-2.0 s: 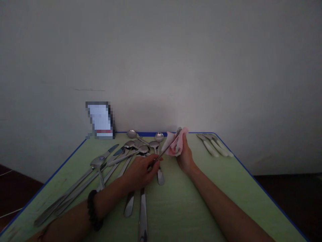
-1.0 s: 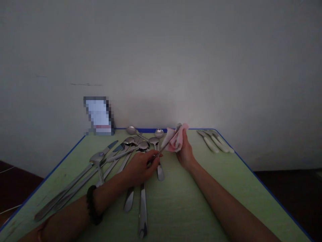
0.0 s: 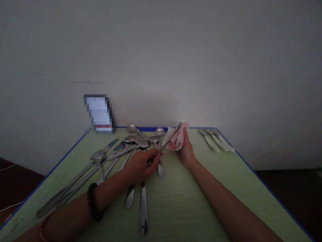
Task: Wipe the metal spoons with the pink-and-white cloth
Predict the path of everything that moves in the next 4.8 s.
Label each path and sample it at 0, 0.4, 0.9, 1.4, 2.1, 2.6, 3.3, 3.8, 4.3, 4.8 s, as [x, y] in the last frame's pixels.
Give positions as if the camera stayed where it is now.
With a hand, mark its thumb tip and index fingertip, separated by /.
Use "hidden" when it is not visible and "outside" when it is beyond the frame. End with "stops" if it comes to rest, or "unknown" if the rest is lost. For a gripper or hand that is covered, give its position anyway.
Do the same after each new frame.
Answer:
pink-and-white cloth: [176, 137] [176, 137] [176, 137] [177, 137] [179, 134] [177, 135] [176, 134] [176, 134] [177, 112] [189, 104]
long metal spoon: [166, 143] [166, 144] [166, 144] [165, 143] [165, 144] [164, 147] [163, 148] [164, 150] [160, 127] [162, 120]
left hand: [159, 157]/[162, 156] [159, 157]/[162, 156] [158, 157]/[162, 156] [158, 157]/[161, 156] [143, 131]/[143, 132] unknown

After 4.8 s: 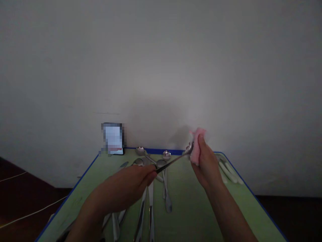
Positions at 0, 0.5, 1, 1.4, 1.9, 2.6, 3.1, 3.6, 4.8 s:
pink-and-white cloth: [197, 146] [188, 153] [206, 153] [224, 166] [201, 163] [223, 159] [199, 160] [217, 153] [220, 226]
long metal spoon: [172, 161] [181, 165] [185, 168] [190, 173] [185, 165] [188, 173] [186, 164] [189, 162] [181, 203]
left hand: [155, 173]/[152, 182] [175, 177]/[173, 186] unknown
right hand: [200, 132]/[190, 132] [199, 140]/[187, 141] [213, 133]/[205, 138] [231, 142]/[219, 146] [216, 148]/[200, 148] [239, 141]/[219, 141] [219, 150]/[201, 145] [229, 137]/[217, 136] [212, 229]/[210, 228]

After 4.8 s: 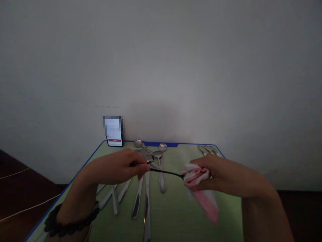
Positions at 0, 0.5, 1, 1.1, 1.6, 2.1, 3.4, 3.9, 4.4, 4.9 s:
pink-and-white cloth: [199, 185] [194, 153] [197, 147] [195, 147] [193, 138] [184, 138] [166, 170] [167, 171] [174, 169] [185, 175]
long metal spoon: [170, 173] [169, 149] [166, 149] [165, 147] [186, 142] [175, 144] [159, 155] [164, 160] [164, 153] [164, 163]
left hand: [152, 167]/[139, 180] [150, 155]/[142, 166] [148, 152]/[142, 162] [148, 150]/[142, 161] [174, 153]/[169, 163] [171, 155]/[167, 167] [156, 138]/[150, 141] [160, 153]/[159, 141] [158, 149]/[155, 138] [142, 160]/[139, 162]
right hand: [192, 187]/[191, 188] [191, 143]/[186, 137] [196, 127]/[185, 131] [194, 125]/[183, 130] [214, 124]/[194, 120] [195, 125]/[177, 127] [157, 156]/[161, 166] [158, 155]/[158, 164] [164, 155]/[166, 164] [172, 164]/[179, 172]

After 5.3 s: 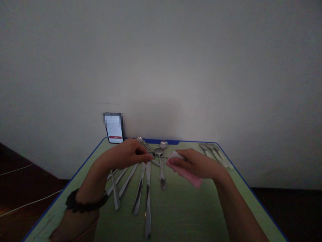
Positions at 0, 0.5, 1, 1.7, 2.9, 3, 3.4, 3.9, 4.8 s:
pink-and-white cloth: [183, 170] [174, 171] [162, 166] [170, 163] [181, 164] [181, 164] [179, 164] [180, 164] [176, 167]
left hand: [153, 156]/[141, 165] [154, 158]/[141, 166] [153, 154]/[147, 161] [157, 153]/[152, 157] [158, 154]/[153, 159] [156, 154]/[150, 159] [157, 155]/[147, 161] [154, 156]/[144, 162] [160, 159]/[152, 167]
right hand: [170, 159]/[178, 167] [163, 161]/[164, 163] [158, 159]/[156, 160] [163, 155]/[167, 162] [172, 157]/[180, 166] [171, 157]/[180, 166] [170, 158]/[179, 166] [171, 157]/[177, 166] [166, 160]/[172, 167]

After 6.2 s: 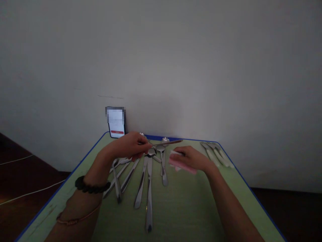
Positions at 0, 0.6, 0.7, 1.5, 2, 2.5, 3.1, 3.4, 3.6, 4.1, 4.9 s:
pink-and-white cloth: [181, 163] [174, 168] [174, 168] [174, 168] [174, 168] [174, 168] [181, 162] [185, 158] [183, 158] [175, 151] [177, 146]
long metal spoon: [159, 145] [164, 148] [170, 149] [201, 157] [204, 157] stops
round-bowled metal spoon: [163, 165] [163, 165] [163, 165] [163, 165] [163, 165] [163, 165] [164, 159] [164, 158] [162, 159] [165, 151] [164, 151]
left hand: [152, 148]/[142, 156] [165, 150]/[156, 156] [166, 149]/[159, 150] [158, 151]/[154, 152] [155, 150]/[150, 152] [149, 147]/[152, 138] [164, 153]/[158, 152] [164, 154]/[158, 156] [164, 154]/[159, 159] [164, 151]/[165, 155] [164, 152]/[166, 153]
right hand: [172, 155]/[176, 161] [169, 151]/[167, 152] [175, 150]/[174, 153] [201, 154]/[199, 150] [205, 154]/[204, 153] [172, 156]/[176, 156] [178, 159]/[177, 156] [185, 155]/[184, 153] [185, 155]/[183, 153] [178, 150]/[178, 146] [187, 146]/[183, 144]

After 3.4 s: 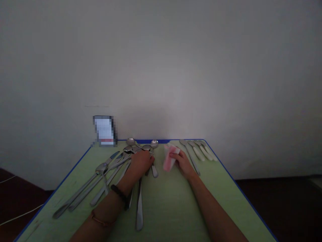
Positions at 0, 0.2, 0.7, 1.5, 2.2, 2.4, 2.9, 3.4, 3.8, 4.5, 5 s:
pink-and-white cloth: [171, 157] [169, 158] [162, 151] [162, 146] [163, 150] [162, 150] [163, 150] [159, 155] [151, 153] [150, 153] [152, 151]
round-bowled metal spoon: [150, 159] [148, 160] [150, 153] [149, 152] [153, 155] [153, 154] [148, 152] [141, 150] [135, 151] stops
left hand: [152, 156]/[147, 159] [152, 156]/[148, 161] [150, 153]/[153, 156] [150, 154]/[153, 154] [155, 157]/[155, 160] [155, 157]/[155, 160] [152, 154]/[151, 157] [154, 155]/[149, 155] [148, 151]/[143, 156] stops
right hand: [169, 154]/[169, 152] [169, 154]/[168, 153] [163, 150]/[163, 147] [170, 146]/[167, 144] [167, 149]/[165, 143] [167, 148]/[166, 141] [164, 151]/[164, 144] [159, 152]/[162, 146] [157, 153]/[159, 151] [155, 159]/[150, 156] [158, 154]/[157, 149]

